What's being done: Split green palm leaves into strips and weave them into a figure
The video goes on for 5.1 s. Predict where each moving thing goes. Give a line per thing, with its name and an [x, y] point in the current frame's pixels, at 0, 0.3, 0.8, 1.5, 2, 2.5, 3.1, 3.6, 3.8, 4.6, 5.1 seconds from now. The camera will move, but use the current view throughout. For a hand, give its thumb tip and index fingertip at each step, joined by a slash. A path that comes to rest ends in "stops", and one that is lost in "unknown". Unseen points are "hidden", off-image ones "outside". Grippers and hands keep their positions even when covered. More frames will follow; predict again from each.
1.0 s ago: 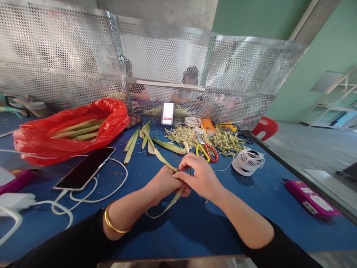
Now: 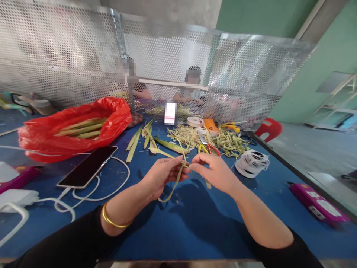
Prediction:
woven green palm leaf strips: [184, 165] [185, 166] [188, 170] [184, 160] [185, 164] [182, 159] [184, 164] [183, 162] [185, 164] [184, 175] [188, 175]
left hand: [185, 156]/[189, 166] [189, 164]/[189, 168] [194, 171]/[194, 174] [189, 162]/[188, 160] [188, 163]/[187, 159] [183, 160]/[187, 158] [188, 163]/[186, 165] [184, 156]/[188, 162] [187, 164]/[188, 165] [188, 189]/[193, 191] [190, 192]/[196, 196]
right hand: [190, 164]/[195, 170] [189, 165]/[194, 175] [187, 164]/[189, 169] [183, 170]/[186, 176] [185, 171]/[191, 180] [188, 164]/[189, 160] [193, 164]/[195, 175] [194, 162]/[196, 171] [197, 156]/[194, 167] [184, 172]/[185, 176] [187, 168]/[189, 173]

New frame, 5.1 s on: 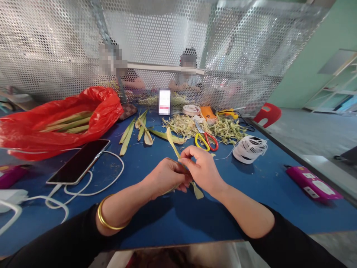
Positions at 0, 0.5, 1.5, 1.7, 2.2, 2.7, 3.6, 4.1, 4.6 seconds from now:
woven green palm leaf strips: [183, 165] [182, 156] [178, 151] [179, 153] [182, 156] [184, 167] [176, 158] [174, 156] [176, 170]
left hand: [185, 182]/[191, 185] [183, 154]/[188, 158] [178, 152]/[181, 150] [180, 154]/[183, 151] [183, 156]/[186, 156] [189, 166]/[188, 167] [179, 157]/[181, 158] [180, 154]/[181, 153] [186, 178]/[186, 177]
right hand: [182, 158]/[183, 163] [195, 142]/[195, 151] [184, 152]/[181, 154] [183, 153]/[182, 157] [181, 155]/[182, 161] [186, 148]/[187, 154] [180, 166]/[174, 168] [178, 170]/[171, 171] [178, 163]/[175, 166]

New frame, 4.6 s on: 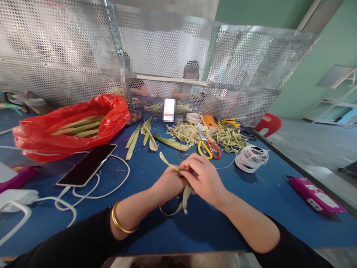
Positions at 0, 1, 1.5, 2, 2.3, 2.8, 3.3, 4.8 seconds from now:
woven green palm leaf strips: [182, 176] [178, 160] [173, 156] [183, 159] [185, 164] [187, 161] [181, 158] [187, 165]
left hand: [192, 184]/[192, 183] [179, 162]/[185, 160] [178, 154]/[180, 154] unknown
right hand: [183, 170]/[181, 172] [189, 171]/[181, 174] [192, 179]/[190, 181] [185, 168]/[183, 172] [189, 160]/[195, 166] [191, 160]/[197, 167] [189, 160]/[191, 160] [191, 164]/[196, 172]

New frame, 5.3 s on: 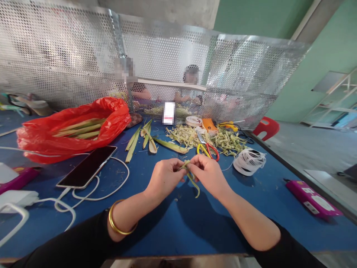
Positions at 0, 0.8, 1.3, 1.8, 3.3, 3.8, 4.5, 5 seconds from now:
woven green palm leaf strips: [186, 167] [196, 184] [194, 174] [192, 176] [172, 158] [176, 159] [186, 170] [190, 175]
left hand: [187, 169]/[188, 170] [197, 187]/[199, 191] [197, 177]/[198, 182] [200, 178]/[195, 183] [179, 156]/[178, 158] [182, 157]/[180, 160] [191, 164]/[193, 173] [194, 174]/[193, 177]
right hand: [189, 165]/[191, 167] [197, 155]/[198, 162] [204, 150]/[205, 155] [201, 150]/[201, 154] [173, 194]/[169, 179] [189, 165]/[191, 174] [189, 160]/[196, 168] [194, 155]/[201, 166]

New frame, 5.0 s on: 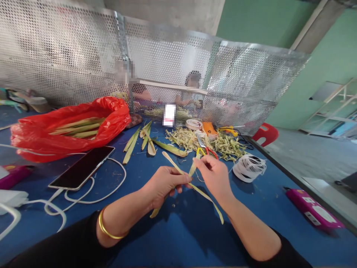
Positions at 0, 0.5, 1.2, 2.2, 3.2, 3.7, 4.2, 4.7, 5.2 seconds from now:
woven green palm leaf strips: [189, 180] [192, 190] [185, 166] [182, 166] [182, 166] [178, 165] [187, 173] [191, 177] [192, 184]
left hand: [194, 179]/[192, 182] [198, 190]/[195, 198] [191, 167]/[190, 169] [189, 165]/[187, 168] [185, 163]/[186, 168] [184, 162]/[183, 165] [194, 170]/[193, 175] [195, 174]/[195, 178] [201, 184]/[198, 193]
right hand: [194, 160]/[200, 171] [188, 168]/[195, 176] [180, 178]/[183, 185] [191, 165]/[191, 171] [193, 162]/[191, 167] [192, 162]/[190, 175] [189, 165]/[189, 170] [194, 159]/[193, 167] [185, 172]/[190, 178]

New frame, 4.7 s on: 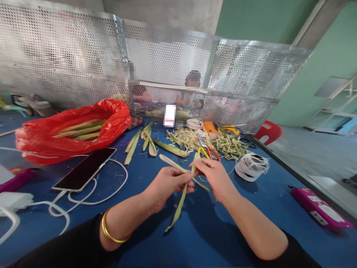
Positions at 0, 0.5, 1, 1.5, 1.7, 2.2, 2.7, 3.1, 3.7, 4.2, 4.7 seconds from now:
woven green palm leaf strips: [190, 176] [191, 184] [188, 176] [183, 167] [184, 169] [189, 174] [183, 162] [182, 165] [180, 163] [179, 167] [186, 175]
left hand: [194, 174]/[193, 178] [200, 184]/[197, 193] [194, 172]/[194, 182] [185, 166]/[184, 165] [187, 169]/[185, 168] [192, 174]/[192, 178] [185, 164]/[185, 164] [185, 166]/[181, 163] [180, 159]/[181, 164] [185, 165]/[182, 166] [194, 173]/[190, 180]
right hand: [193, 159]/[192, 167] [183, 172]/[189, 178] [194, 159]/[191, 161] [187, 170]/[191, 177] [189, 165]/[190, 174] [189, 165]/[194, 173] [186, 169]/[189, 175] [182, 174]/[186, 185] [187, 169]/[189, 174] [184, 173]/[188, 186] [188, 164]/[190, 170]

